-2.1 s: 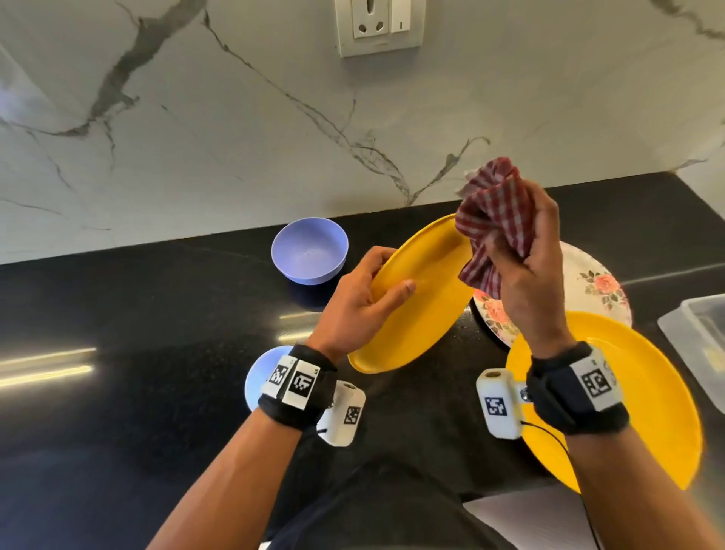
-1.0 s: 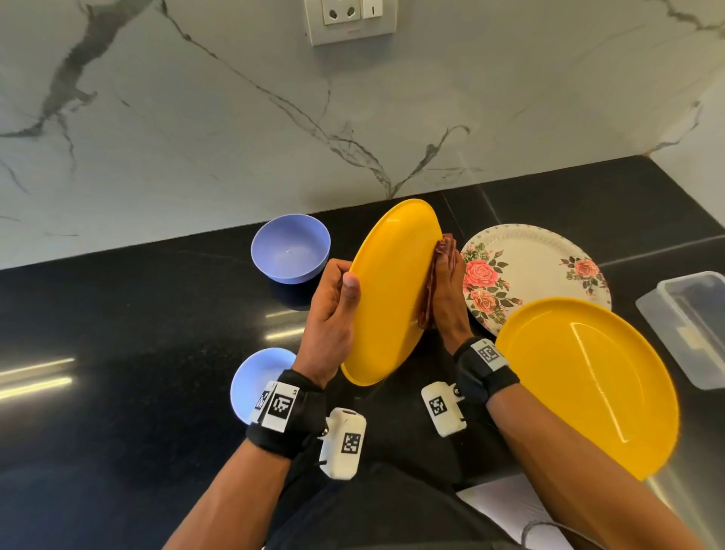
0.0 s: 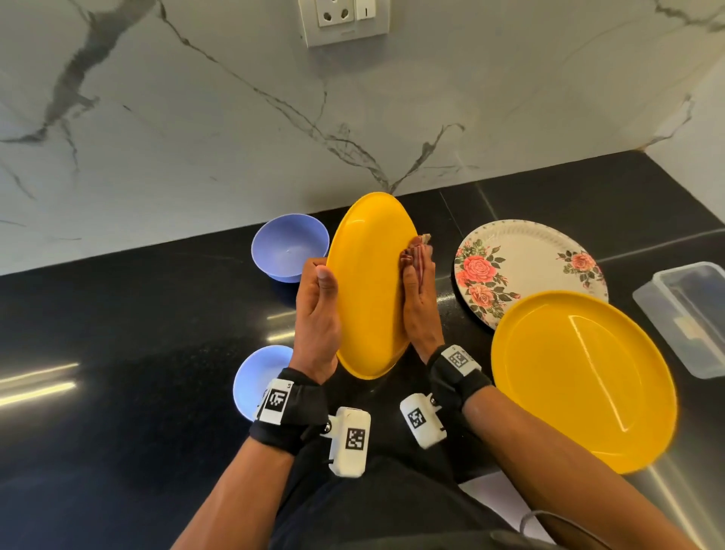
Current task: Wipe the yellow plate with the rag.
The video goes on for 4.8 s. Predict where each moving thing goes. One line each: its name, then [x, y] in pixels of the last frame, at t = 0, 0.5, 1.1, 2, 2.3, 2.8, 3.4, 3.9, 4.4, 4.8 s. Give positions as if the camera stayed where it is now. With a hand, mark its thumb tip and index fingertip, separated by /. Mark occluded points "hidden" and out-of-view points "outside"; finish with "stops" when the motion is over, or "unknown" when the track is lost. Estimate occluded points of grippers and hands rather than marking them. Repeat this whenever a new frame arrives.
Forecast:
yellow plate: [372, 285] [375, 283] [374, 282] [374, 272] [374, 272] [371, 273] [360, 270] [331, 260] [324, 274] [376, 283]
red checkered rag: [416, 263] [396, 260] [375, 275] [369, 286] [373, 288] [413, 304] [367, 317] [386, 312] [424, 294] [412, 319]
left hand: [329, 267]/[342, 272] [335, 263]/[347, 265] [317, 270]/[341, 257] [312, 257]/[352, 250] [333, 258]/[344, 251] [328, 261]/[343, 262] [305, 248]/[322, 241] [250, 233]/[270, 221] [241, 252]/[274, 251] [357, 291]/[351, 291]
right hand: [406, 262]/[423, 239] [383, 273]/[402, 239] [369, 295]/[374, 258] [348, 328]/[359, 279] [356, 325]/[367, 281] [407, 285]/[420, 266] [351, 363]/[350, 322] [376, 344]/[389, 292] [421, 297]/[425, 262] [415, 303]/[417, 277]

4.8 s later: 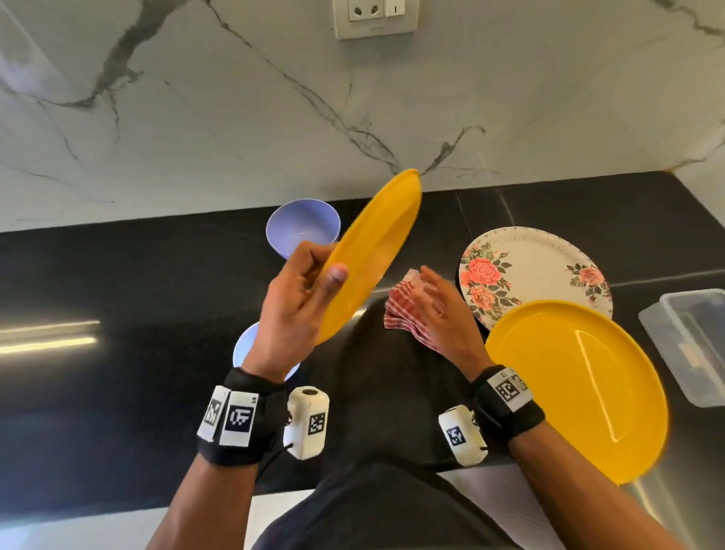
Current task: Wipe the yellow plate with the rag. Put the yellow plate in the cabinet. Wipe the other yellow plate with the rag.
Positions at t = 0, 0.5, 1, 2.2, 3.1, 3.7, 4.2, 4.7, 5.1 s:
yellow plate: [365, 256] [383, 305] [214, 312] hidden hidden hidden hidden hidden hidden
red checkered rag: [409, 310] [434, 336] [434, 336] [434, 336] [434, 336] [434, 336] [418, 316] [414, 302] [526, 324]
left hand: [346, 261]/[343, 263] [366, 376]/[361, 367] [96, 456]/[97, 421] unknown
right hand: [412, 293]/[418, 269] [467, 267]/[460, 243] [385, 331]/[433, 238] unknown

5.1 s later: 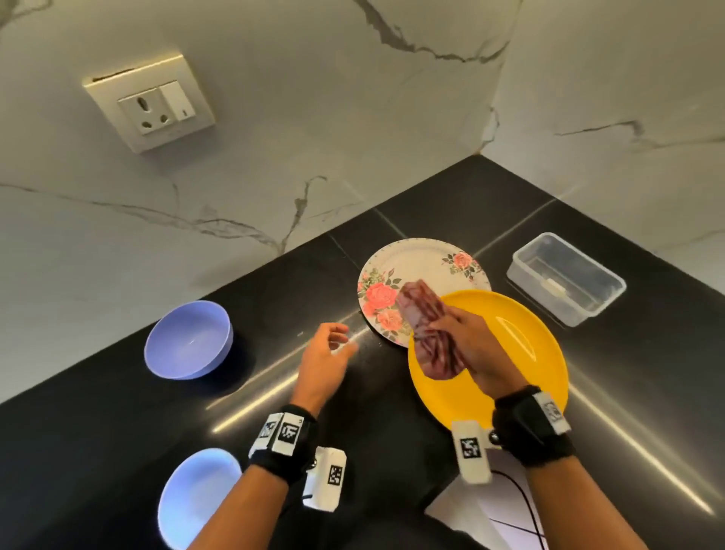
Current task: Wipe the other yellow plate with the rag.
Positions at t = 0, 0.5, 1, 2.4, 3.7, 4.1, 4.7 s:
yellow plate: [487, 363] [487, 368] [423, 359] [333, 371] [332, 376] [331, 378] [327, 373]
red checkered rag: [431, 330] [499, 359] [492, 316] [349, 324] [338, 345] [362, 346] [293, 356]
left hand: [354, 344]/[348, 332] [433, 363]/[418, 351] [366, 315]/[365, 311] [279, 325]/[284, 302] [269, 327]/[276, 306] [261, 331]/[268, 309] [247, 323]/[289, 315]
right hand: [430, 323]/[422, 320] [498, 347]/[492, 338] [486, 314]/[477, 306] [334, 307]/[356, 294] [323, 337]/[331, 322] [352, 339]/[363, 321] [281, 373]/[287, 325]

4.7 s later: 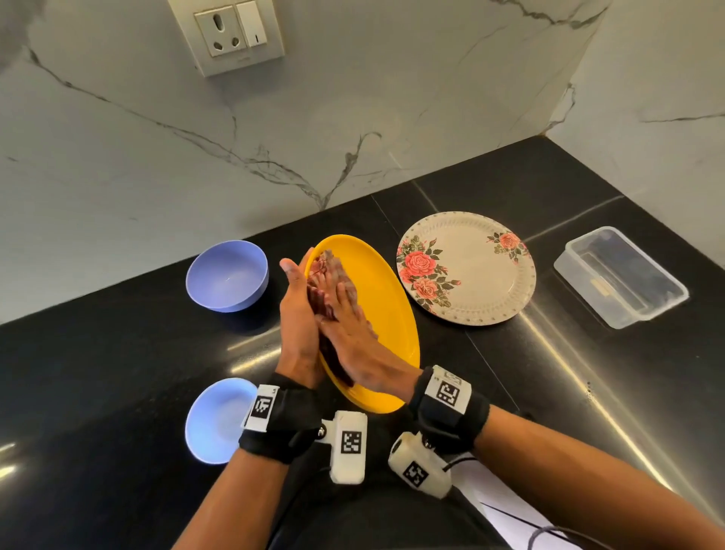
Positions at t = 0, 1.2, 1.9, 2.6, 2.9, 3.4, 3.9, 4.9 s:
yellow plate: [364, 323] [361, 323] [357, 324] [356, 312] [359, 316] [350, 310] [342, 314] [379, 298]
red checkered rag: [334, 301] [356, 328] [403, 347] [353, 351] [349, 368] [401, 357] [378, 374] [439, 250]
left hand: [293, 261]/[332, 262] [302, 255]/[315, 245] [300, 265]/[309, 248] [303, 252]/[304, 238] [300, 262]/[301, 247] [289, 257]/[292, 243] [280, 259]/[282, 247] [375, 292]/[383, 288]
right hand: [318, 316]/[329, 272] [342, 338]/[348, 295] [395, 353]/[397, 331] [352, 374]/[342, 341] [353, 382]/[339, 377] [404, 365]/[399, 349] [376, 381]/[371, 364] [436, 245]/[436, 218]

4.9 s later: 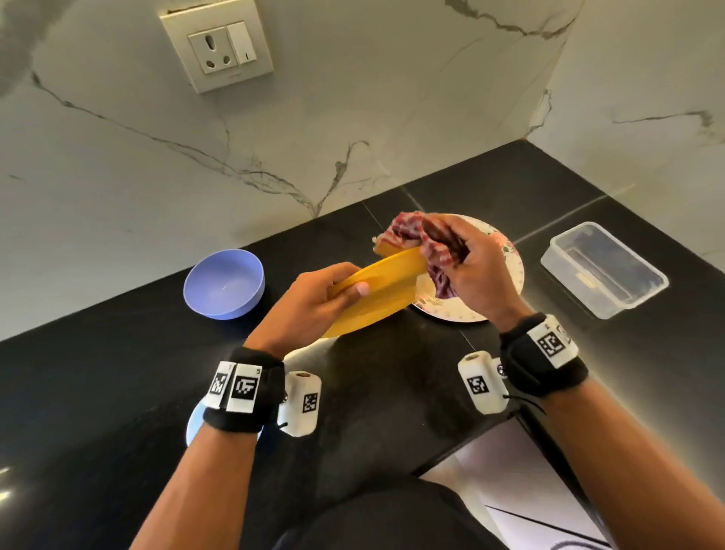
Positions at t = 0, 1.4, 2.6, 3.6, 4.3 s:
yellow plate: [372, 293] [359, 301] [346, 305] [358, 306] [349, 305]
red checkered rag: [427, 246] [405, 278] [389, 292] [358, 277] [373, 287]
left hand: [368, 287]/[375, 283] [339, 278]/[343, 285] [311, 278]/[321, 289] [316, 266]/[335, 277] [313, 266]/[323, 269]
right hand: [424, 241]/[422, 215] [404, 257]/[394, 258] [383, 272]/[387, 270] [345, 305]/[346, 262] [357, 300]/[374, 266]

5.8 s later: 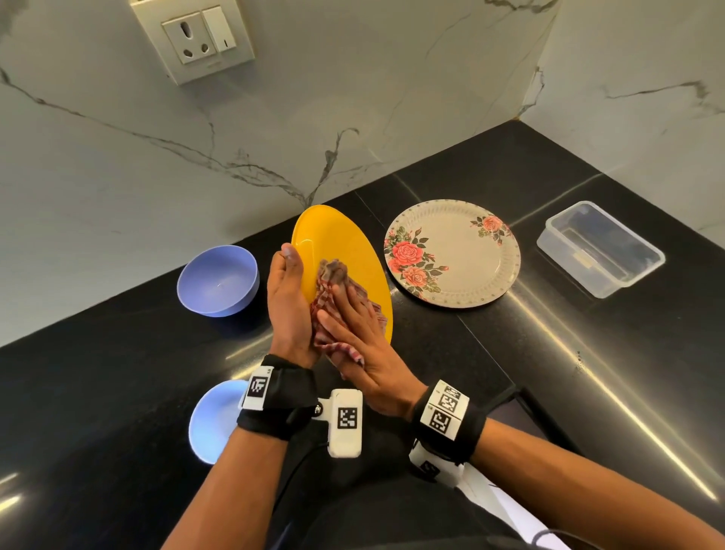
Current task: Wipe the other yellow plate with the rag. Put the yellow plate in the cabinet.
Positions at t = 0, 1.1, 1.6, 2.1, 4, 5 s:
yellow plate: [342, 289] [340, 282] [340, 287] [370, 254] hidden hidden
red checkered rag: [343, 310] [394, 322] [406, 320] [436, 354] hidden hidden
left hand: [287, 243]/[310, 242] [287, 251]/[306, 255] [279, 255]/[299, 272] [356, 292]/[346, 299] unknown
right hand: [334, 344]/[327, 303] [387, 304]/[384, 297] [401, 301]/[395, 294] [404, 291]/[424, 244] unknown

